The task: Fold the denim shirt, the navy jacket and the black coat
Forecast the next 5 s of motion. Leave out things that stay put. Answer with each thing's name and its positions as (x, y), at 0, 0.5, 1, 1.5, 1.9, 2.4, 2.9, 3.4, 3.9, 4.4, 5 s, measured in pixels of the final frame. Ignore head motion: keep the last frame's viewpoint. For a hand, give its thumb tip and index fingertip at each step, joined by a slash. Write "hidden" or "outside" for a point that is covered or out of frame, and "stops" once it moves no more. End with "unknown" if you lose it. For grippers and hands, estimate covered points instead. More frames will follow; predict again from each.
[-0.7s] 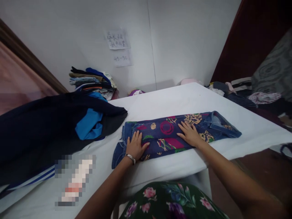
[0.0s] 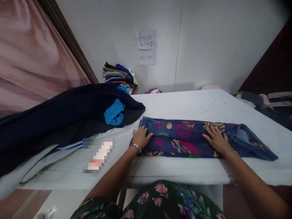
patterned denim shirt: (188, 139) (192, 138) (190, 139) (187, 139) (186, 139) (186, 140) (185, 139) (180, 139) (179, 138) (184, 139) (184, 139)
left hand: (151, 133)/(148, 129) (142, 125)/(139, 125) (142, 125)/(141, 127) (142, 124)/(140, 125) (146, 119)/(145, 115) (148, 119)/(146, 119) (155, 128)/(154, 122) (153, 127)/(153, 121) (153, 126)/(153, 121) (155, 126)/(154, 121) (158, 128)/(157, 121)
right hand: (204, 135)/(205, 128) (164, 140)/(162, 130) (153, 137)/(151, 136) (152, 139)/(150, 138) (152, 141)/(150, 140) (152, 142)/(150, 142) (152, 143)/(149, 141) (169, 137)/(170, 129) (208, 125)/(212, 122) (204, 128)/(205, 124) (184, 133)/(184, 126)

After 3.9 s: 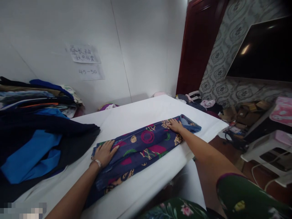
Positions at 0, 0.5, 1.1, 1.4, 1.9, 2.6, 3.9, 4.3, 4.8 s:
patterned denim shirt: (148, 146) (153, 145) stops
left hand: (116, 147)/(115, 141) (119, 146)/(116, 141) (123, 147)/(120, 139) (130, 153)/(126, 144) (98, 159)/(90, 157) (97, 175)/(97, 177) (98, 182)/(103, 176) (110, 181)/(111, 169) (107, 176)/(111, 177)
right hand: (166, 124)/(168, 120) (164, 128)/(164, 124) (150, 140)/(149, 132) (143, 139)/(144, 132) (143, 139)/(142, 134) (140, 162)/(135, 158) (147, 161)/(142, 159) (144, 164)/(139, 158) (142, 164)/(137, 164)

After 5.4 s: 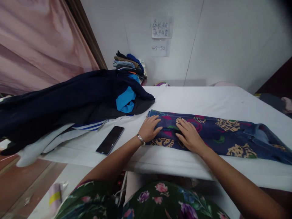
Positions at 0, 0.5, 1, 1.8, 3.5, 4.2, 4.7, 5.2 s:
patterned denim shirt: (200, 134) (199, 134) (197, 133) (193, 131) (251, 128) (247, 134) (247, 135) (241, 136)
left hand: (161, 128)/(161, 121) (155, 123)/(152, 119) (154, 114)/(152, 118) (158, 119)/(153, 114) (220, 106)/(216, 97) (243, 138)/(233, 125) (243, 140)/(233, 128) (241, 137)/(229, 125)
right hand: (177, 136)/(174, 125) (175, 136)/(174, 127) (173, 133)/(175, 123) (177, 128)/(179, 121) unknown

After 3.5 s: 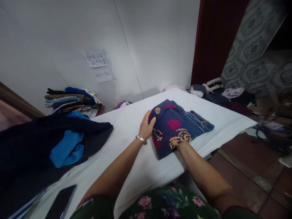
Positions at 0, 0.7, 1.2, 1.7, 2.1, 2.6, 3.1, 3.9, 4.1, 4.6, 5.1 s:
patterned denim shirt: (174, 128) (184, 126) (185, 127) (184, 128) (182, 128) (181, 129) (183, 129) (163, 135) stops
left hand: (156, 118)/(153, 110) (184, 129)/(178, 122) (186, 131)/(179, 123) (184, 129)/(176, 123) (173, 125)/(166, 122) (172, 125)/(166, 123) (163, 125)/(162, 127) (133, 135)/(133, 133) (135, 134)/(136, 131) (134, 133)/(137, 133) (134, 131)/(138, 132)

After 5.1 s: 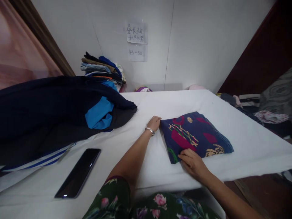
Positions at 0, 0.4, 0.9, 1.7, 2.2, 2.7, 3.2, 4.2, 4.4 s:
left hand: (159, 120)/(162, 121) (162, 120)/(163, 122) (161, 120)/(162, 122) (161, 120)/(162, 122) (161, 120)/(161, 122) (161, 120)/(161, 122) (160, 121)/(161, 122) (183, 136)/(178, 126) (182, 141)/(179, 129)
right hand: (183, 160)/(177, 159) (192, 118)/(188, 114) (193, 114)/(195, 116) (203, 110)/(200, 110) (203, 115)/(205, 112) (202, 116)/(204, 113) (188, 120)/(187, 119) (210, 117)/(205, 118) (226, 135)/(221, 128)

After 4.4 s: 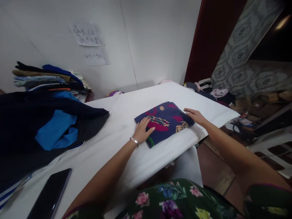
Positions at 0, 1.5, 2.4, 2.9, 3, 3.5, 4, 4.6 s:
patterned denim shirt: (163, 122) (162, 120) (163, 120) (163, 121) (163, 121) (161, 123) (162, 123) (159, 128)
left hand: (155, 129)/(152, 120) (154, 142)/(156, 132) (160, 144)/(156, 133) (156, 125)/(148, 119) (156, 126)/(148, 119) (144, 121)/(139, 119) (139, 119)/(131, 116) (135, 113)/(135, 114)
right hand: (187, 113)/(183, 109) (187, 122)/(181, 114) (178, 129)/(170, 123) (166, 118)/(167, 112) (166, 118)/(167, 112) (173, 110)/(176, 109) (173, 113)/(174, 115) (162, 108)/(162, 106)

